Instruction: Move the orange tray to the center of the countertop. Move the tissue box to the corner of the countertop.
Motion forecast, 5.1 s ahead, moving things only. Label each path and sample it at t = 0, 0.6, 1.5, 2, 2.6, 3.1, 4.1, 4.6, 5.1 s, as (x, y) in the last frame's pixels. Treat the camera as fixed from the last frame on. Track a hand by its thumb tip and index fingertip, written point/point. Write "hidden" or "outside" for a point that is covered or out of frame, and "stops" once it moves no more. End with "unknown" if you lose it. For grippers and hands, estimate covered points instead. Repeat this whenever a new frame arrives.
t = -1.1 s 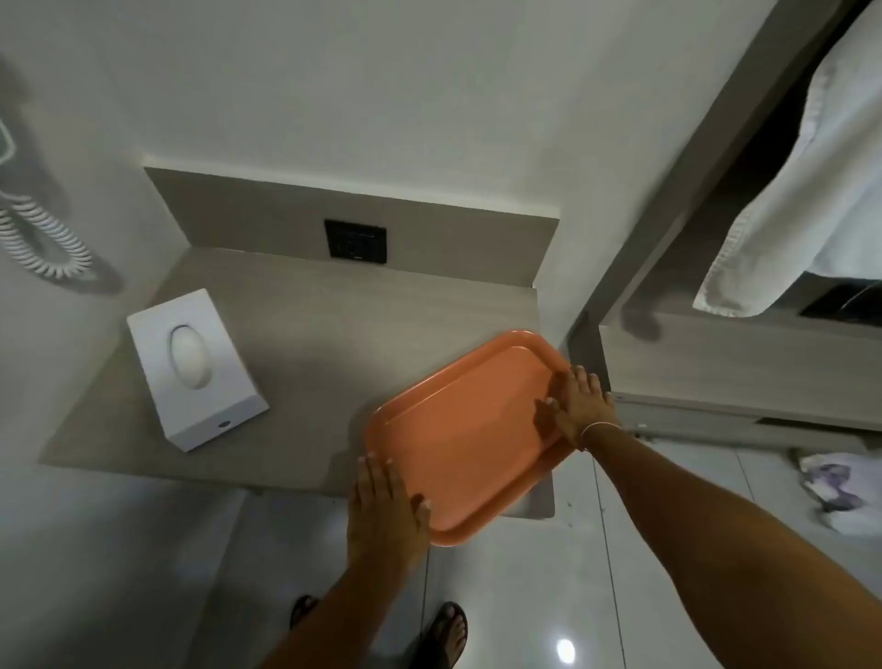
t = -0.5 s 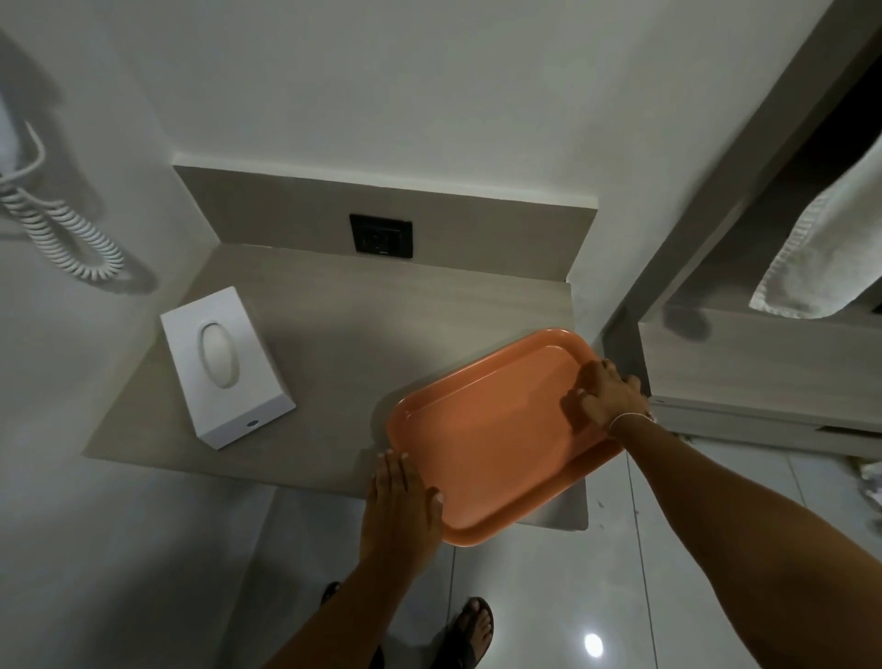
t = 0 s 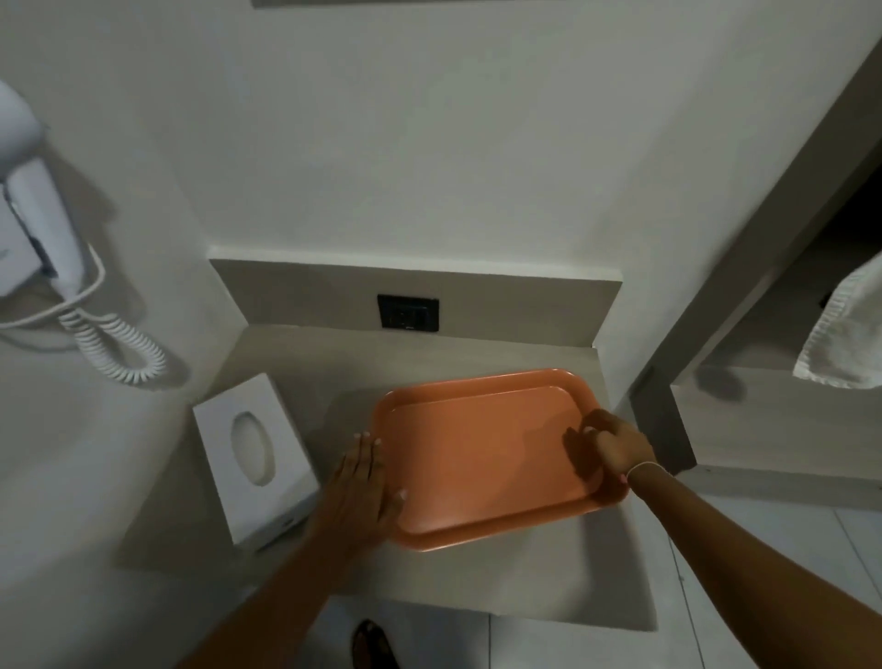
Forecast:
orange plastic tray: (493, 455) (429, 397) (425, 391) (430, 380) stops
white tissue box: (255, 457) (255, 457) (255, 457) (255, 457) (260, 451) (258, 454) (259, 378) (261, 371) (258, 370)
left hand: (406, 479)/(375, 460) (339, 393)/(332, 352) (399, 465)/(373, 423) (395, 455)/(374, 411) (256, 454)/(226, 428) (237, 468)/(205, 446) (223, 380)/(219, 350) (228, 379)/(222, 352) (219, 477)/(203, 471)
right hand: (588, 430)/(579, 427) (512, 397)/(514, 386) (424, 467)/(445, 425) (429, 458)/(449, 417) (303, 439)/(313, 393) (267, 454)/(273, 411) (246, 381)/(275, 348) (248, 381)/(273, 348) (276, 465)/(268, 417)

